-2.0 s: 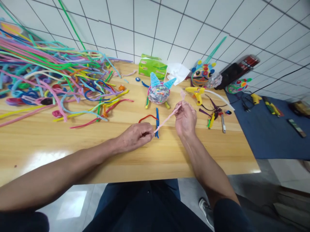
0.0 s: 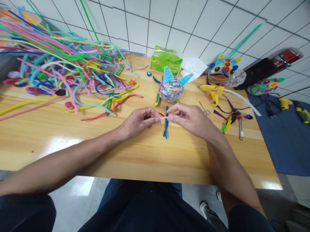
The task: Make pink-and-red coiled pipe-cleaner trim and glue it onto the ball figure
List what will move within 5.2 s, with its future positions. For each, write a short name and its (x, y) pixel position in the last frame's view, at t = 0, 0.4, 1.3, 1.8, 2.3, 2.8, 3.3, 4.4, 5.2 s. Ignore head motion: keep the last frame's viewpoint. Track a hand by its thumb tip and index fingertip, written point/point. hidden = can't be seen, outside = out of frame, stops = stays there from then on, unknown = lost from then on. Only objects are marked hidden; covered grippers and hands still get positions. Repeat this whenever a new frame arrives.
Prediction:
light pink pipe cleaner: (164, 118) (160, 116) (177, 107) (164, 117) (161, 118) (161, 118) (160, 118) (160, 119) (159, 115)
left hand: (163, 121)/(159, 121) (164, 118)/(158, 120) (150, 117)/(147, 118) (161, 118)/(157, 118) (161, 117)/(156, 121) (164, 119)/(157, 121) (165, 119)/(157, 121) (164, 117)/(159, 121) (161, 114)/(157, 116)
right hand: (167, 116)/(168, 118) (163, 116)/(163, 121) (177, 110)/(178, 113) (168, 117)/(167, 121) (164, 119)/(163, 122) (163, 119)/(163, 122) (160, 117)/(161, 121) (161, 119)/(164, 120) (157, 113)/(162, 119)

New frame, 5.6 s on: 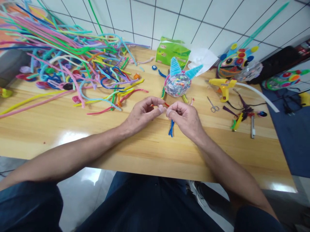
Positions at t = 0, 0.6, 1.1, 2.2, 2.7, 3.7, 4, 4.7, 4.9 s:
left hand: (168, 109)/(164, 107) (167, 109)/(166, 108) (166, 105)/(162, 108) (168, 107)/(161, 109) (170, 109)/(163, 111) (164, 103)/(158, 106) (168, 107)/(160, 109) stops

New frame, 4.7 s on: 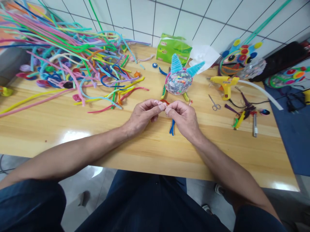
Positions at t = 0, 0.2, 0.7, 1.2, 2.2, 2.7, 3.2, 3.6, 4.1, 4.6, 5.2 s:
light pink pipe cleaner: (165, 106) (165, 106) (165, 108) (165, 106) (165, 105) (165, 110) (166, 105) (168, 107) (168, 111) (167, 114) (167, 109)
left hand: (169, 106)/(162, 108) (169, 105)/(160, 108) (173, 110)/(161, 111) (168, 104)/(160, 109) (167, 104)/(163, 107) (170, 109)/(165, 113) (167, 102)/(163, 108) (169, 108)/(165, 112) (166, 113)/(166, 115) (167, 115)/(166, 117) (169, 108)/(165, 111)
right hand: (164, 108)/(167, 114) (164, 109)/(167, 112) (166, 107)/(170, 113) (164, 106)/(168, 112) (165, 107)/(170, 111) (165, 110)/(168, 114) (167, 108)/(170, 109) (170, 108)/(171, 110) (171, 112)/(172, 115) (169, 114)/(170, 117) (166, 110)/(168, 113)

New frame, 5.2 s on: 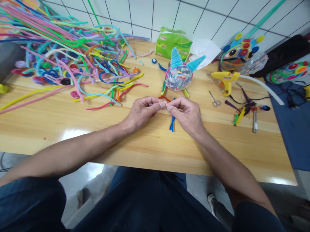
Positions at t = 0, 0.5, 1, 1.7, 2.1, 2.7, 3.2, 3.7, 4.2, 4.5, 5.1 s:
light pink pipe cleaner: (167, 105) (167, 105) (167, 108) (167, 106) (167, 106) (167, 105) (168, 109) (168, 105) (167, 109) (167, 112) (168, 109)
left hand: (169, 104)/(164, 107) (170, 104)/(165, 108) (166, 107)/(164, 110) (167, 107)/(164, 111) (169, 105)/(165, 110) (168, 105)/(165, 107) (165, 110)/(165, 111) (169, 106)/(166, 109) (171, 109)/(167, 111) (164, 112)/(166, 114) (168, 110)/(167, 113)
right hand: (165, 106)/(168, 109) (165, 107)/(167, 109) (170, 108)/(171, 111) (170, 105)/(171, 107) (168, 107)/(169, 110) (168, 107)/(169, 109) (170, 109)/(171, 113) (167, 105)/(170, 108) (169, 110)/(170, 113) (170, 114)/(169, 116) (169, 109)/(169, 112)

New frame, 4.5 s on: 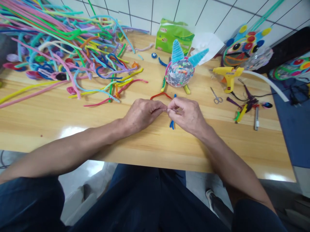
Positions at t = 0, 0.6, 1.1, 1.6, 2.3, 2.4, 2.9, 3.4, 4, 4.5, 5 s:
light pink pipe cleaner: (167, 109) (168, 106) (167, 103) (167, 103) (168, 105) (168, 105) (167, 101) (168, 105) stops
left hand: (164, 109)/(167, 111) (169, 106)/(167, 110) (166, 106)/(162, 108) (171, 102)/(165, 107) (166, 106)/(163, 109) (167, 106)/(163, 110) (169, 101)/(163, 106) (169, 105)/(166, 109) (169, 103)/(167, 106) (171, 107)/(166, 110) (172, 102)/(166, 107)
right hand: (171, 110)/(170, 113) (170, 105)/(170, 108) (169, 104)/(171, 106) (167, 105)/(168, 108) (169, 104)/(171, 108) (169, 105)/(170, 108) (168, 102)/(169, 103) (169, 107)/(169, 111) (170, 104)/(171, 106) stops

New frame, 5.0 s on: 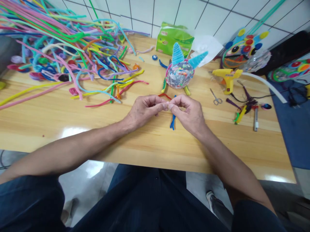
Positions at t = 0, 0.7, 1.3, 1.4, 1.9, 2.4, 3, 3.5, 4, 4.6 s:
left hand: (172, 103)/(167, 108) (172, 100)/(166, 105) (168, 108)/(166, 111) (168, 108)/(166, 112) (170, 103)/(166, 108) (171, 102)/(165, 108) (167, 101)/(164, 106) (169, 108)/(167, 111) (170, 103)/(165, 108) (172, 100)/(164, 106)
right hand: (169, 105)/(170, 109) (171, 102)/(173, 105) (170, 106)/(171, 109) (170, 107)/(170, 111) (171, 103)/(170, 105) (166, 105)/(166, 105) (169, 104)/(171, 107) (169, 106)/(169, 110) (168, 103)/(168, 105) (164, 104)/(164, 103)

